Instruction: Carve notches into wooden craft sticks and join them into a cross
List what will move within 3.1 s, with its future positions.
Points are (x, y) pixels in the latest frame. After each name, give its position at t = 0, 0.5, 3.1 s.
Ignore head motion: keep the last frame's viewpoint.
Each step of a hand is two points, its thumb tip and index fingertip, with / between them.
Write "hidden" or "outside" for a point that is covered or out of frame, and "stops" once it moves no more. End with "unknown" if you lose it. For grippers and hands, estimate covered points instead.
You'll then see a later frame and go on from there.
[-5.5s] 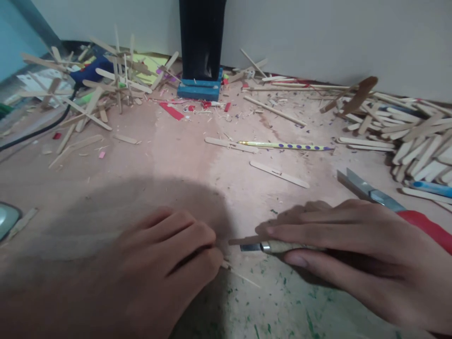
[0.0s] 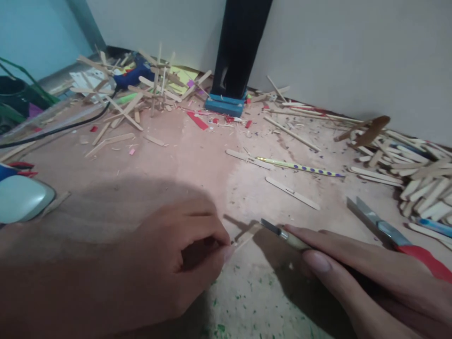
wooden-handled carving knife: (295, 241) (297, 229) (279, 266)
notched wooden craft stick: (238, 242) (243, 254) (242, 260)
left hand: (225, 246)/(225, 259) (222, 251)/(238, 261) (223, 270)/(221, 283)
right hand: (309, 251)/(290, 232) (306, 235)/(293, 221) (296, 269)/(272, 251)

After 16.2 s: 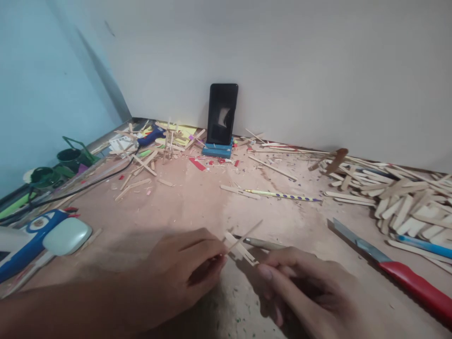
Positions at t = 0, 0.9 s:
notched wooden craft stick: (239, 242) (251, 269)
notched wooden craft stick: (241, 249) (248, 268)
left hand: (218, 256)/(227, 255) (223, 269)/(235, 272)
right hand: (257, 258)/(262, 291) (282, 236)/(266, 280)

